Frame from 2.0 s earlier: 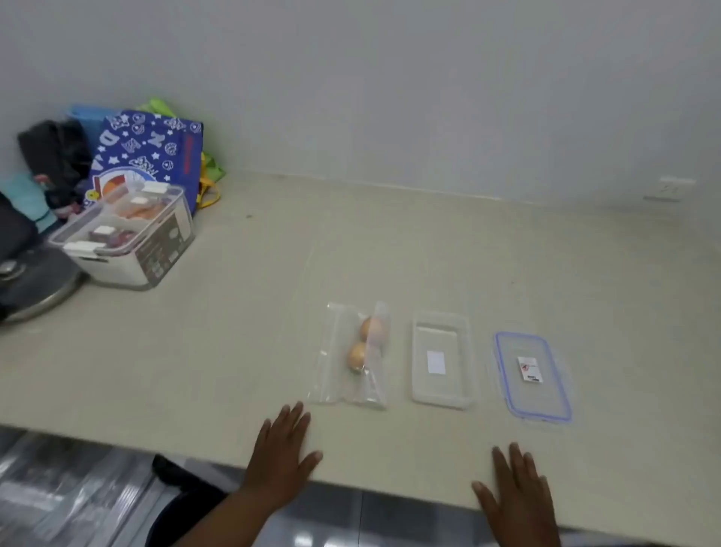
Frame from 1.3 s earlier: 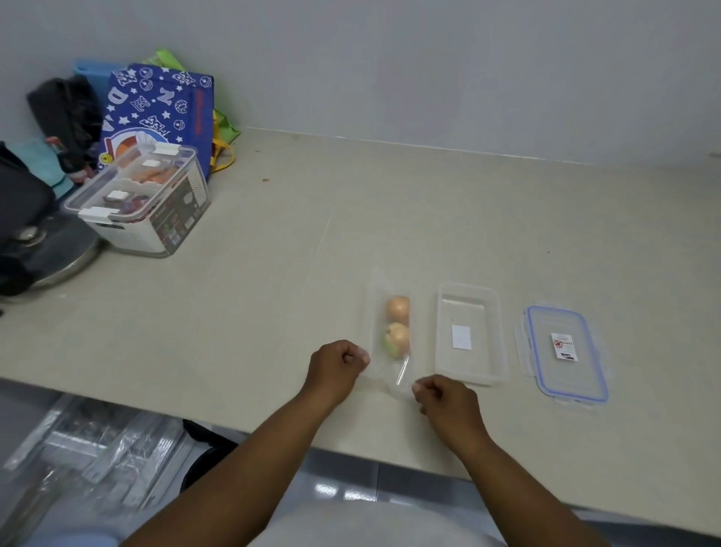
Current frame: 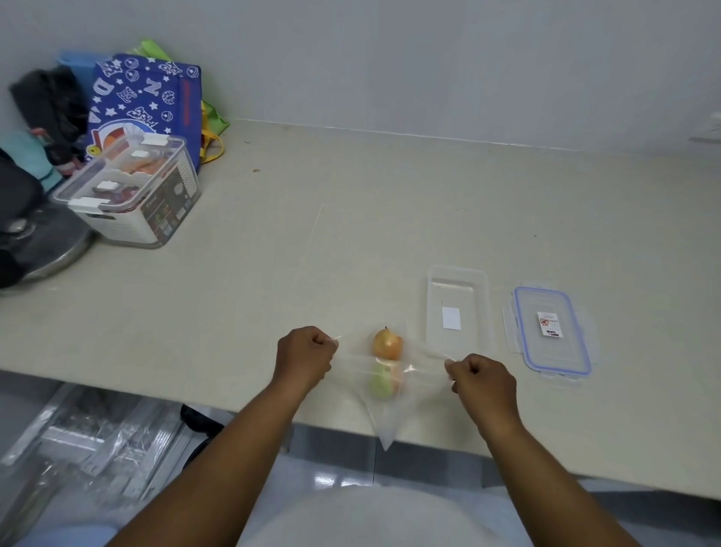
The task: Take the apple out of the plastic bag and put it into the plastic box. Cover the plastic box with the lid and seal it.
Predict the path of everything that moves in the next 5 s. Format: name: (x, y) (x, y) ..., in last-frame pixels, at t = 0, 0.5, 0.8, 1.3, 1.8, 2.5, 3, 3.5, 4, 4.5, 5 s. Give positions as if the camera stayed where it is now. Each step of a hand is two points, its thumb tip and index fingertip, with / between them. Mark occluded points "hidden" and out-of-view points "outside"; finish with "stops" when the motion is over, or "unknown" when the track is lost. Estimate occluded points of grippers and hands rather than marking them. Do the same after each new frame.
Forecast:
clear plastic bag: (389, 383) (386, 403) (389, 402) (398, 382) (398, 377) (394, 390) (403, 374) (405, 377) (384, 382) (359, 376) (353, 329)
green apple: (386, 380) (386, 381) (387, 379) (446, 314) (450, 327) stops
golden onion-like fruit: (386, 344) (386, 344) (389, 347) (390, 345) (390, 344) (389, 367) (446, 281) (448, 300) (457, 297) stops
left hand: (330, 343)/(330, 352) (360, 353)/(354, 357) (365, 355)/(358, 359) (367, 347)/(359, 355) (373, 344)/(364, 352) (369, 342)/(363, 352) (369, 341)/(364, 352) (371, 345)/(366, 354) (354, 338)/(356, 354) (332, 375)/(320, 346) (334, 343)/(328, 314)
right hand: (452, 363)/(461, 386) (397, 381)/(387, 360) (385, 383)/(392, 377) (440, 327)/(451, 303) (422, 312)/(426, 294) (396, 374)/(385, 350) (438, 294)/(450, 263) (448, 303)/(454, 288) (402, 383)/(393, 359) (377, 403)/(381, 368) (365, 350)/(372, 321)

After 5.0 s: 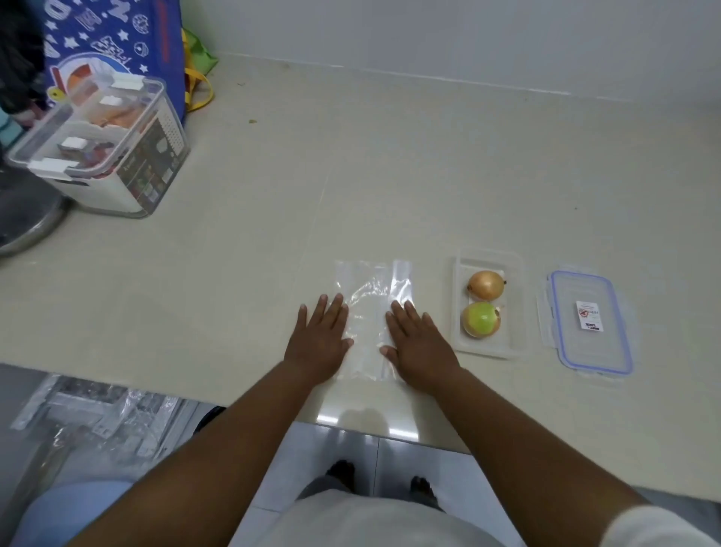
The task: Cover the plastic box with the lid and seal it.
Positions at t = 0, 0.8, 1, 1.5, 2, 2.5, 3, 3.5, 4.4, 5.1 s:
clear plastic bag: (370, 318) (371, 294) stops
green apple: (481, 319) (481, 319) (481, 319) (481, 319) (481, 319) (481, 319) (481, 319) (481, 319) (485, 336) (503, 360)
golden onion-like fruit: (486, 285) (486, 285) (486, 285) (486, 285) (486, 285) (486, 285) (486, 285) (486, 285) (485, 290) (453, 347)
clear plastic box: (488, 305) (488, 305) (488, 305) (488, 305) (488, 305) (488, 305) (488, 305) (488, 305) (491, 319) (484, 348)
blue-rimmed clear lid: (590, 321) (590, 321) (590, 321) (597, 326) (584, 312) (495, 298) (491, 300) (491, 300) (491, 312) (485, 341)
left hand: (349, 335)/(341, 301) (460, 337)/(456, 316) (564, 354)/(555, 333) (576, 325)/(546, 312) (558, 308)/(521, 283) (475, 294)/(440, 273) (472, 297)/(446, 286) (473, 298)/(449, 294) (472, 319)/(451, 324) (444, 335)/(424, 326)
right hand: (384, 344)/(391, 309) (474, 381)/(484, 356) (586, 370)/(596, 354) (621, 334)/(640, 343) (610, 323)/(619, 328) (524, 298)/(542, 302) (519, 303)/(540, 297) (517, 304)/(531, 314) (518, 305)/(517, 307) (538, 335)/(549, 325)

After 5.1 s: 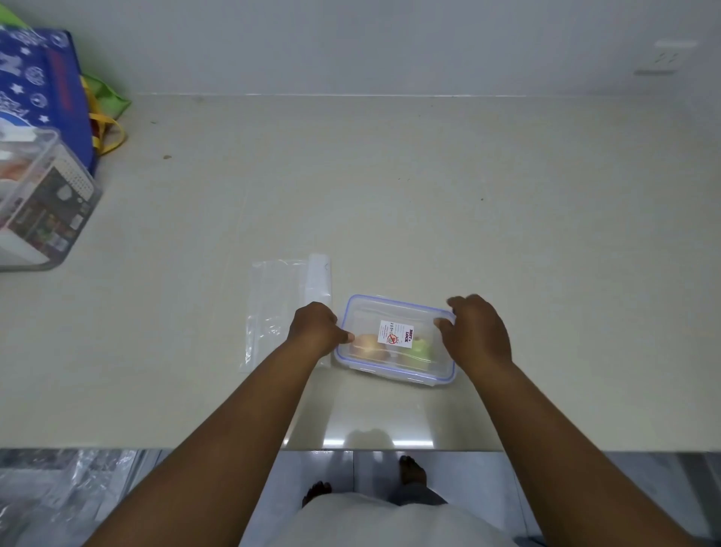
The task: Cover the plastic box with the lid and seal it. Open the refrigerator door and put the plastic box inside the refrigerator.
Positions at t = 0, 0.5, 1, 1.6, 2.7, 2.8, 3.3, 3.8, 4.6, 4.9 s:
blue-rimmed clear lid: (397, 337) (404, 336) (404, 336) (404, 334) (410, 329) stops
left hand: (356, 337)/(337, 333) (358, 344)/(342, 341) (358, 343)/(337, 337) (359, 345)/(340, 344) outside/(541, 543) outside outside outside unknown
right hand: (441, 323)/(453, 311) (451, 342)/(467, 355) (453, 342)/(465, 355) (455, 339)/(463, 354) outside outside unknown

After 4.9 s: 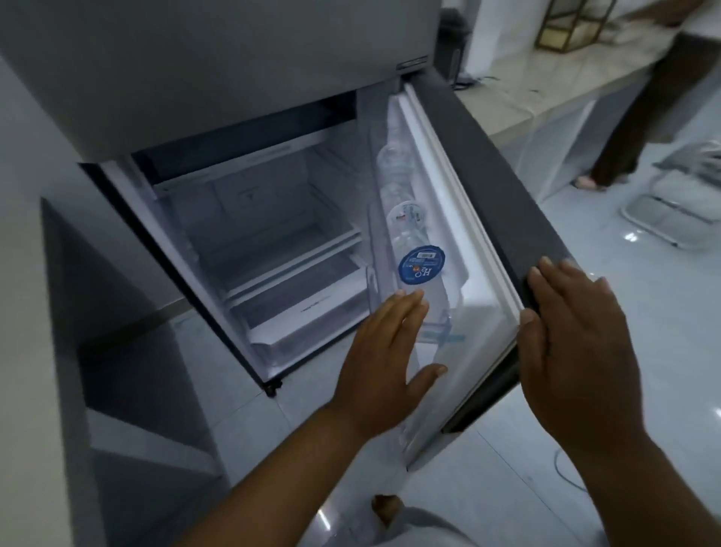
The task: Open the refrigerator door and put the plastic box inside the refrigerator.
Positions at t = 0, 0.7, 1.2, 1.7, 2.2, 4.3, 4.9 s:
green apple: outside outside outside outside outside (277, 244) (278, 245)
golden onion-like fruit: outside outside outside outside outside (260, 252) (262, 251)
clear plastic box: outside outside outside outside outside (266, 250) (266, 251)
blue-rimmed clear lid: outside outside outside outside outside (264, 247) (264, 246)
gray lower refrigerator door: (467, 259) (517, 257) (389, 368) stops
left hand: (441, 358)/(421, 302) (479, 375)/(473, 315) outside/(146, 532) outside outside (251, 263)/(236, 263) (272, 318)/(264, 315)
right hand: (530, 311)/(538, 274) (532, 318)/(550, 282) (200, 491)/(186, 458) outside outside (290, 244)/(296, 248) (324, 297)/(327, 293)

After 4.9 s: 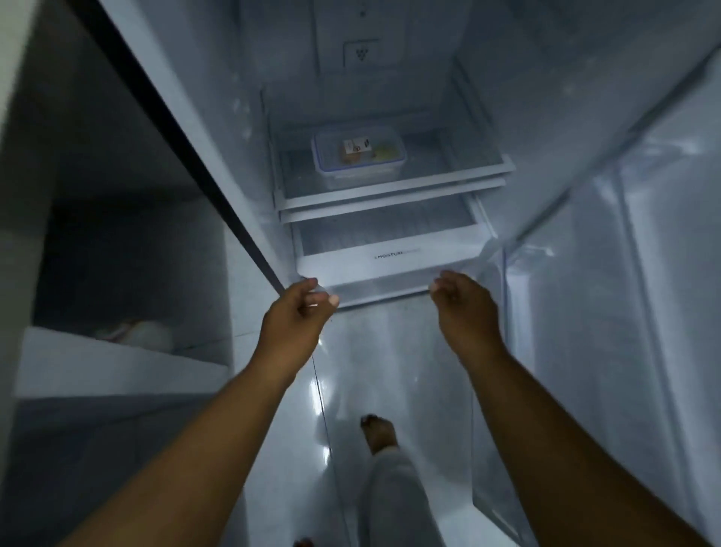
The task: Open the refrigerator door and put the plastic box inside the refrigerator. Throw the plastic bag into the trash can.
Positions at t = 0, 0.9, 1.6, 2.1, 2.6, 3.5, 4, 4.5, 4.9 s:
gray lower refrigerator door: (620, 327) outside outside hidden (489, 6) outside hidden hidden hidden

